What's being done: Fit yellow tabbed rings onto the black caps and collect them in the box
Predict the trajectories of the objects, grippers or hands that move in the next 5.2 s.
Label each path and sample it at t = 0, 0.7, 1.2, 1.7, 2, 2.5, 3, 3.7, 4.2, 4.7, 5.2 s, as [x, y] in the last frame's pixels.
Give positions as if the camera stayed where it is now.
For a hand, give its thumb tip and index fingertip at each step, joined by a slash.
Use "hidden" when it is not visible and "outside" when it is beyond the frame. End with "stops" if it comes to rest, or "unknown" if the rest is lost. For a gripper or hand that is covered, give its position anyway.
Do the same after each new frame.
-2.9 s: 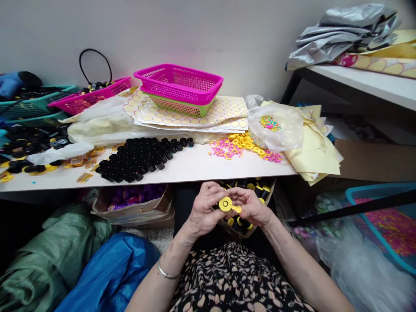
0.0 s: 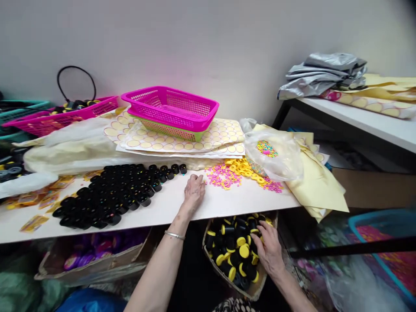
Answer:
black cap: [183, 169] [183, 169] [183, 169] [183, 169] [183, 169] [183, 169] [183, 169] [184, 168] [207, 196] stops
left hand: [203, 183]/[204, 182] [207, 174]/[204, 173] unknown
right hand: [255, 236]/[254, 228] [266, 254]/[262, 252] [320, 281]/[315, 275] [261, 252]/[258, 244] [263, 235]/[260, 231] [258, 181]/[258, 178] [251, 196]/[252, 190] [246, 196]/[245, 191] [238, 185]/[237, 188] [228, 194]/[226, 196] [230, 190]/[229, 193]

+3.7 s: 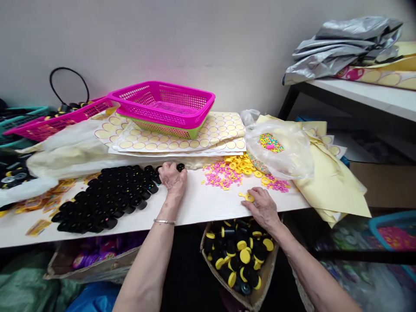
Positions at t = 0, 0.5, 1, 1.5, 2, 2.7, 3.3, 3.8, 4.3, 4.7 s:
black cap: [181, 167] [205, 196] [207, 198] [207, 199] [209, 200] [207, 202] [207, 197] [208, 198] [209, 199] [208, 204]
yellow tabbed ring: [250, 198] [251, 198] [253, 199] [253, 199] [253, 199] [253, 199] [248, 195] [207, 198] [208, 197] [207, 202]
left hand: [184, 170]/[181, 168] [209, 202]/[204, 194] [210, 203]/[205, 192] [211, 205]/[207, 195] [210, 206]/[208, 199] [207, 205]/[209, 202] [212, 206]/[208, 197] [195, 208]/[196, 199] [204, 195]/[205, 198] [203, 194]/[205, 199]
right hand: [246, 198]/[245, 191] [238, 184]/[238, 188] [227, 195]/[225, 197] [229, 190]/[229, 193] [208, 196]/[208, 201] [205, 201]/[204, 205] [243, 200]/[245, 195] [201, 203]/[201, 200] [200, 201]/[202, 196] [202, 192]/[202, 197]

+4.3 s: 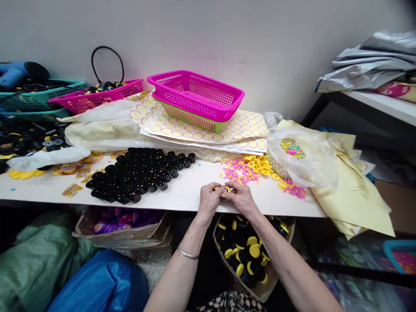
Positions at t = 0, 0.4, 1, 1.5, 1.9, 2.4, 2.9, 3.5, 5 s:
black cap: [228, 192] [226, 195] [223, 192] [225, 197] [224, 196] [226, 198] [226, 198] [226, 198] [229, 203]
yellow tabbed ring: [228, 189] [226, 193] [224, 193] [226, 197] [225, 194] [226, 195] [227, 198] [226, 197] [228, 201]
left hand: [227, 186]/[226, 189] [225, 185]/[225, 190] [225, 184]/[222, 187] [225, 185]/[223, 192] [224, 183]/[223, 193] [226, 184]/[225, 195] [225, 187]/[226, 196] [226, 185]/[225, 195] [234, 211]/[235, 198]
right hand: [223, 191]/[223, 187] [225, 183]/[223, 188] [225, 183]/[223, 189] [225, 184]/[223, 189] [227, 185]/[226, 191] [226, 185]/[226, 193] [226, 184]/[226, 193] [227, 186]/[227, 194] [232, 200]/[234, 198]

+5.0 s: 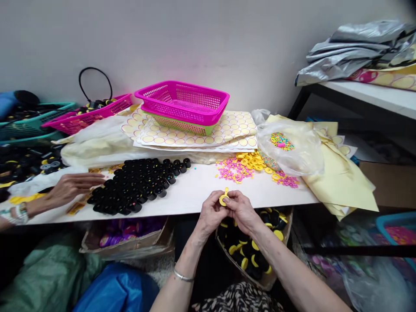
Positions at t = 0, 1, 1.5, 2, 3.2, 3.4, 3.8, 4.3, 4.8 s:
black cap: [224, 202] [277, 308] hidden hidden hidden hidden hidden hidden hidden
yellow tabbed ring: [224, 200] [278, 306] hidden hidden hidden hidden hidden hidden hidden
black cap: [187, 162] [187, 162] [187, 162] [187, 162] [203, 194] [207, 201] [208, 196] stops
left hand: [229, 209]/[230, 196] outside outside/[267, 276] [197, 178]/[200, 176] [205, 198]/[205, 192] [209, 207]/[210, 199] [215, 201]/[207, 189] [215, 199]/[211, 191] [215, 199]/[210, 190]
right hand: [225, 199]/[228, 196] outside/[262, 306] [255, 284]/[247, 261] [258, 223]/[258, 214] unknown

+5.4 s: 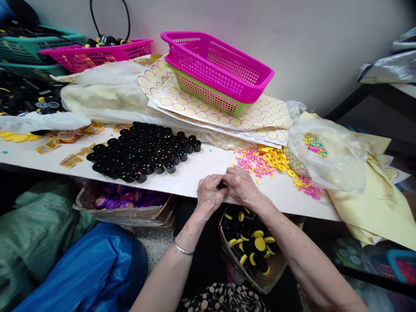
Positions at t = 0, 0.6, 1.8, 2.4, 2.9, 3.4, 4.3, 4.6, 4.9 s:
black cap: [222, 185] [225, 179] [229, 185] [222, 183] [226, 184] [227, 182] [265, 270] [284, 300] [287, 308]
yellow tabbed ring: hidden [289, 181] [237, 210] [227, 181] [227, 180] [226, 179] [263, 263] [281, 295] [284, 301]
left hand: [226, 187]/[229, 181] [229, 185]/[224, 172] [240, 205]/[235, 208] [219, 179]/[219, 181] [228, 174]/[226, 179] [225, 172]/[223, 183] [275, 291]/[277, 255] outside/[293, 286] outside/[295, 294]
right hand: [228, 181]/[224, 185] [287, 180]/[280, 178] [242, 209]/[238, 205] [223, 185]/[225, 178] [223, 183]/[222, 178] [226, 171]/[225, 178] [276, 239]/[250, 240] [302, 304]/[264, 266] outside/[268, 287]

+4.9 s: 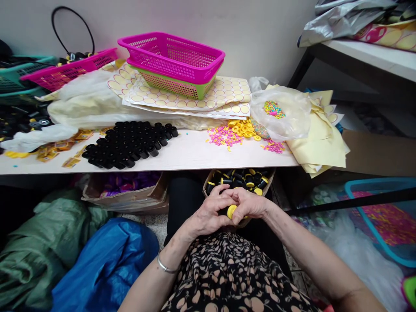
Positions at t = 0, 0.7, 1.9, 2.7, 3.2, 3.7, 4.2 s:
black cap: [231, 212] [223, 205] hidden hidden hidden hidden hidden
yellow tabbed ring: [232, 211] [224, 204] hidden hidden hidden hidden hidden
black cap: [174, 132] [174, 132] hidden hidden [175, 136] [199, 154] [198, 155]
left hand: [237, 223]/[242, 208] [227, 217]/[230, 198] [174, 130]/[171, 125] [170, 132]/[174, 132] [172, 133]/[174, 133] [202, 156]/[199, 148] [201, 155]/[201, 151]
right hand: [235, 224]/[221, 206] [219, 203]/[217, 198] [236, 147]/[234, 147] [227, 143]/[226, 147] [238, 150]/[236, 151] [203, 146]/[201, 148] [198, 148]/[195, 152]

